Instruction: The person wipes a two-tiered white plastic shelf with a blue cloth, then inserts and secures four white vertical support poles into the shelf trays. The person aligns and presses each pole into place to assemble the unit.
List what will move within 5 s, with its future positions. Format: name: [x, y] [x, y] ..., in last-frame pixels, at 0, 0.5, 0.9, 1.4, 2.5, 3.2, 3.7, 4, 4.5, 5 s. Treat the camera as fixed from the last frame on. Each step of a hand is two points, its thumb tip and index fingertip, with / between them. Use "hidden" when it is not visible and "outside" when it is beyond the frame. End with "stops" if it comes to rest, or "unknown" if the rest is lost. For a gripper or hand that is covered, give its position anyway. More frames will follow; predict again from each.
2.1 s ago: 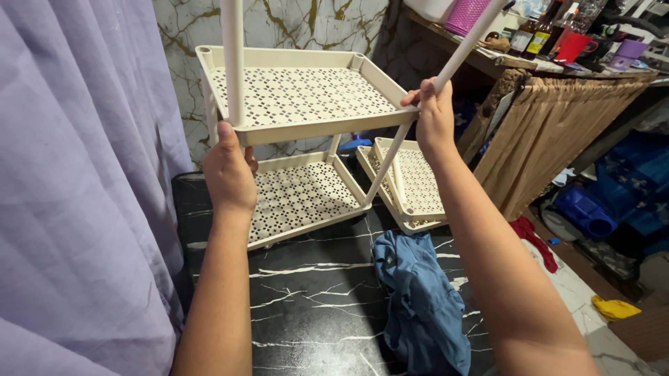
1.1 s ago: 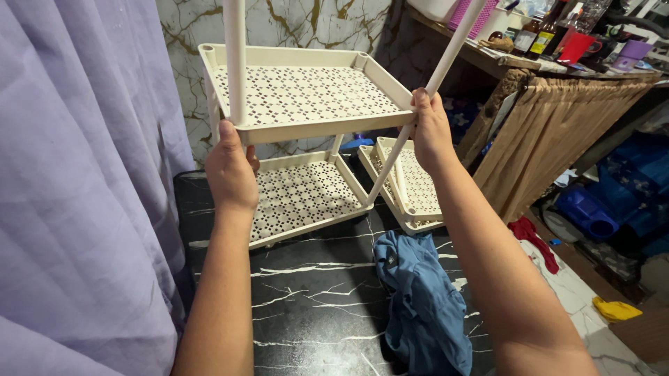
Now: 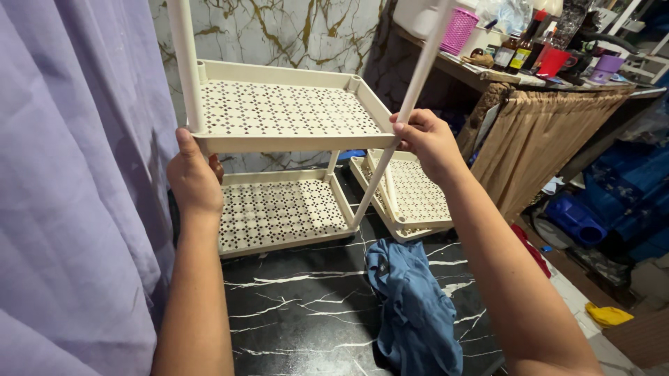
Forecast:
white two-tier plastic shelf: [282, 143] [281, 142] [281, 147] [302, 132] [317, 152] [318, 149] stops
white plastic support pole: [425, 59] [438, 47] [433, 56] [433, 45] outside stops
left hand: [177, 131]/[215, 157] [175, 132]/[214, 157] [176, 136]/[215, 163] [240, 143]/[204, 123] [293, 157]/[261, 125] [299, 158]/[264, 128] stops
right hand: [397, 125]/[394, 120] [409, 102]/[405, 94] [405, 98]/[401, 98] [390, 103]/[394, 109] [433, 113]/[433, 104] [391, 299]/[376, 285] [355, 332]/[342, 323] [351, 332]/[342, 326] [361, 326]/[353, 324] [421, 302]/[412, 305]

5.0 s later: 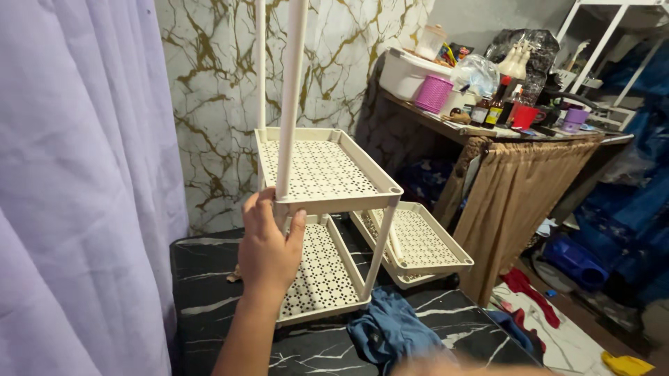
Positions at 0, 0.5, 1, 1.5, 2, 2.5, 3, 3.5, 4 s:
white plastic support pole: [394, 240] [394, 240] [387, 239] [402, 218] [514, 104] [422, 140] [413, 129] [406, 132] [401, 138]
right hand: [411, 343]/[404, 347] [421, 216]/[423, 210] [389, 247]/[391, 248] [407, 235]/[414, 227] [473, 134]/[474, 124] [415, 166]/[421, 159] [403, 163]/[411, 154] [401, 163]/[406, 157] [404, 164]/[405, 157]

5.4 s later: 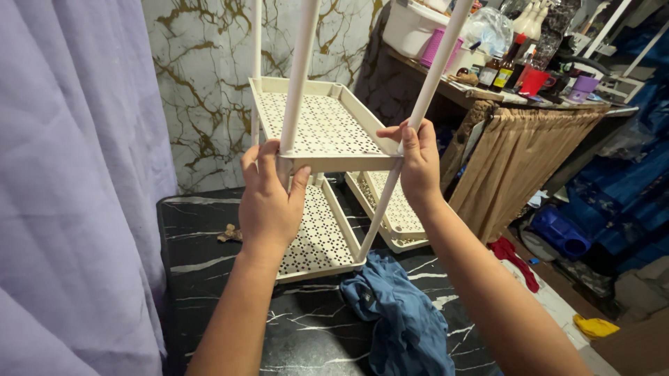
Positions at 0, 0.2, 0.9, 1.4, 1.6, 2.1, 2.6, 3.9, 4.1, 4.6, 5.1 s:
white plastic support pole: [299, 68] [299, 68] [299, 68] [299, 68] [299, 68] [299, 68] [299, 68] [295, 97] [295, 96] [288, 96] [296, 93]
white plastic support pole: [437, 69] [435, 75] [429, 92] [423, 93] stops
right hand: [409, 127]/[401, 127] [408, 128]/[401, 131] [403, 128]/[402, 131] [414, 126]/[400, 121] [412, 126]/[399, 125] [408, 128]/[402, 128] [407, 126]/[441, 108] [282, 89]/[281, 106] [281, 91]/[289, 112] [276, 105]/[276, 96] [287, 93]/[284, 79]

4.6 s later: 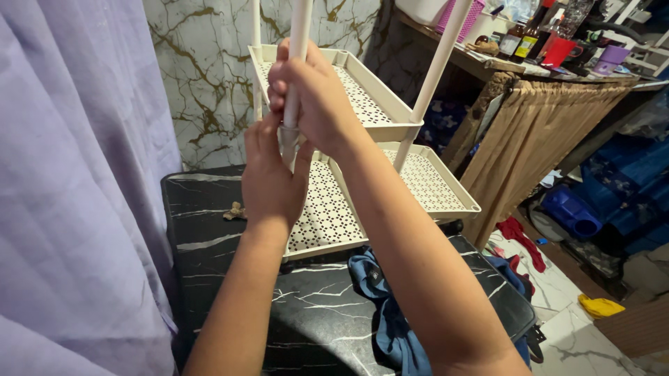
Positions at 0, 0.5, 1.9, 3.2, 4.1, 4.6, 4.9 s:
white plastic support pole: [297, 54] [304, 52] [321, 50] [298, 49] [305, 54] stops
left hand: [311, 140]/[275, 110] [308, 140]/[278, 113] [310, 140]/[276, 108] [294, 132]/[280, 109] [300, 132]/[286, 108] [302, 140]/[286, 112] [303, 140]/[288, 110]
right hand: [282, 68]/[282, 58] [294, 54]/[291, 38] [336, 35]/[321, 11] [283, 61]/[283, 47] [285, 27]/[300, 63] [291, 52]/[296, 30] [293, 26]/[290, 45]

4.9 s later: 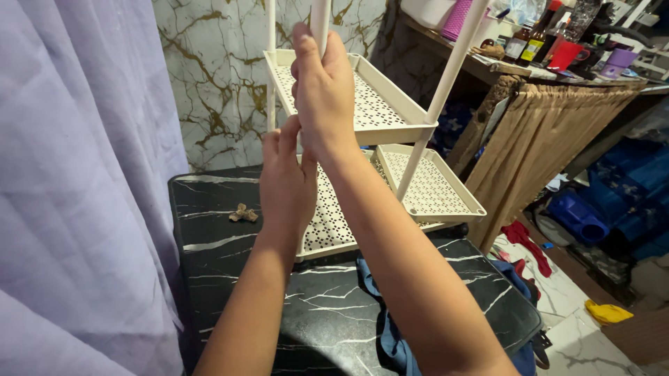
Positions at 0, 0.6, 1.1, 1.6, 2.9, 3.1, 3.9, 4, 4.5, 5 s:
white plastic support pole: [317, 54] [308, 58] [295, 55] [299, 57] [308, 55] stops
right hand: [304, 31]/[300, 50] [292, 31]/[304, 69] [277, 46]/[298, 42] [296, 44]/[296, 51] [293, 60]/[311, 55] [300, 57]/[310, 57] [291, 59]/[315, 38] [291, 57]/[318, 41] [305, 53]/[316, 54] [306, 51]/[308, 36]

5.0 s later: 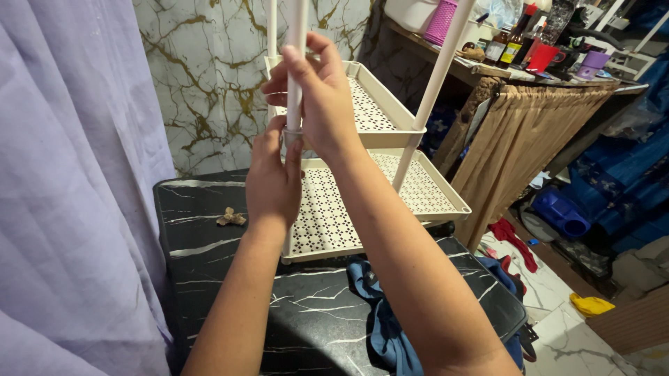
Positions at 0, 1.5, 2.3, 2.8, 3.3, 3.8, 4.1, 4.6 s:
white two-tier plastic shelf: [334, 140] [336, 140] [337, 139] [312, 124] [310, 130] [301, 136] [306, 133] [297, 129]
white plastic support pole: [296, 57] [295, 58] [295, 53] [296, 31] [405, 38] [453, 41] [456, 38] [453, 31]
left hand: [298, 137]/[282, 115] [298, 141]/[284, 117] [298, 142]/[283, 115] [282, 138]/[254, 107] [226, 130]/[180, 98] [226, 131]/[189, 100] [231, 132]/[190, 104] [210, 121]/[180, 96]
right hand: [291, 52]/[293, 37] [284, 65]/[296, 60] [284, 66]/[290, 52] [280, 87]/[298, 58] [372, 113]/[368, 66] [417, 116]/[410, 89] [419, 111]/[412, 84] [409, 90]/[422, 66]

